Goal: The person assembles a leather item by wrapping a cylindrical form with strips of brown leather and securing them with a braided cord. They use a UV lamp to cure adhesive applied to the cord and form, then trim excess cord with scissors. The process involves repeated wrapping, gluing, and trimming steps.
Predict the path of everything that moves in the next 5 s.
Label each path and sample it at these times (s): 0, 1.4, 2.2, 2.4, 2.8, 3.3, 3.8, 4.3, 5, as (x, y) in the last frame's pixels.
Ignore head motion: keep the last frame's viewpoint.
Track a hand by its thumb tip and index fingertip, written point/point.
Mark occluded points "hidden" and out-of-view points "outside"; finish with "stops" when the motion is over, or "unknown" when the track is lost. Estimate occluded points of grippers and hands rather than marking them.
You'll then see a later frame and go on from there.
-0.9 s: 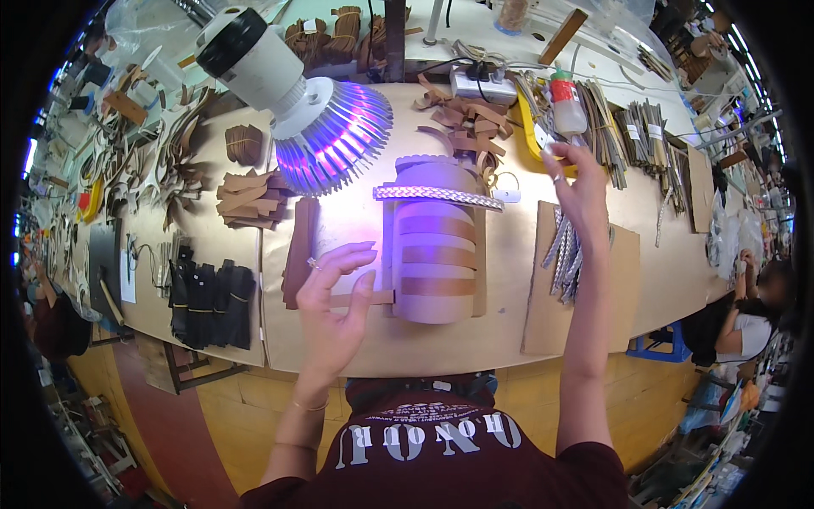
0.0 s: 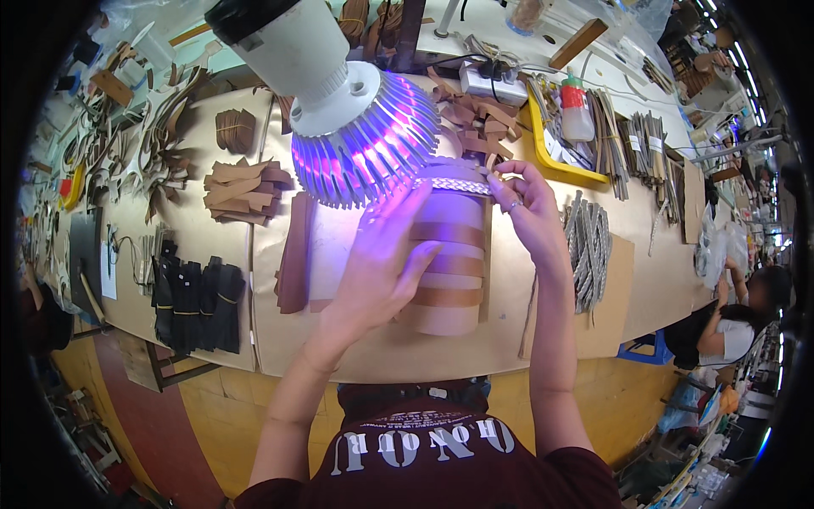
silver braided strip: (448, 185) (458, 201) (443, 204) (442, 203) (439, 200) (440, 200) (444, 201) (458, 203) (459, 182)
left hand: (433, 249)/(420, 182) (422, 225)/(411, 171) (463, 277)/(457, 217) (463, 279)/(457, 218) (471, 270)/(455, 216) (472, 270)/(456, 212) (466, 276)/(457, 213) (466, 275)/(439, 197) (452, 238)/(448, 174)
right hand: (491, 182)/(496, 170) (490, 194)/(482, 203) (486, 216)/(486, 213) (487, 220)/(494, 204) (484, 228)/(477, 204) (481, 228)/(476, 198) (478, 241)/(468, 207) (471, 271)/(467, 220) (483, 199)/(489, 190)

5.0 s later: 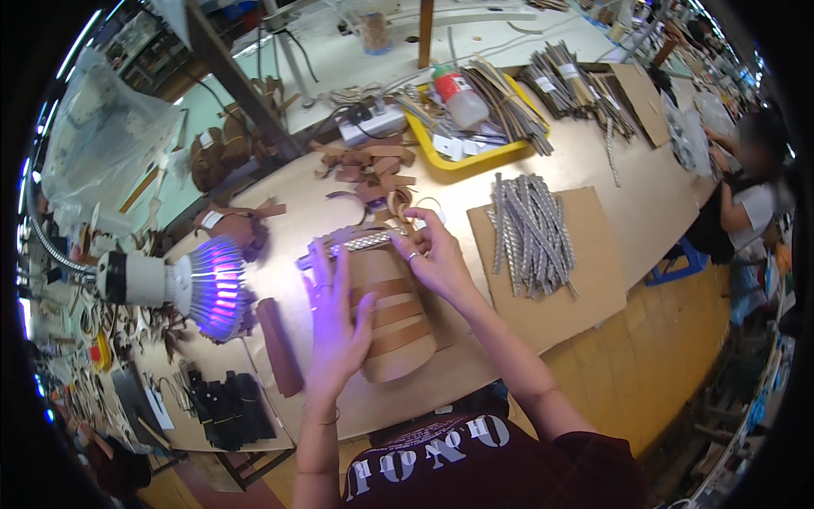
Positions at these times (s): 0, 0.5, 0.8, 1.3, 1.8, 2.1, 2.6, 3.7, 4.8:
silver braided strip: hidden (502, 204) (458, 235) (375, 289) (390, 302) (488, 356) (503, 344) (494, 253) (494, 253)
silver braided strip: hidden hidden hidden hidden hidden hidden hidden (549, 234) (375, 294)
left hand: (373, 293)/(341, 245) (341, 346)/(329, 322) (356, 355)/(348, 327) (307, 316)/(315, 297) (344, 319)/(336, 288) (458, 380)/(470, 341) (476, 391)/(487, 376) (501, 369)/(511, 349) (301, 305)/(305, 285)
right hand: (399, 238)/(405, 224) (498, 219)/(512, 209) (481, 257)/(478, 247) (412, 301)/(403, 294) (429, 316)/(432, 296) (489, 381)/(486, 337) (549, 347)/(548, 339) (569, 255)/(569, 255) (471, 275)/(444, 276)

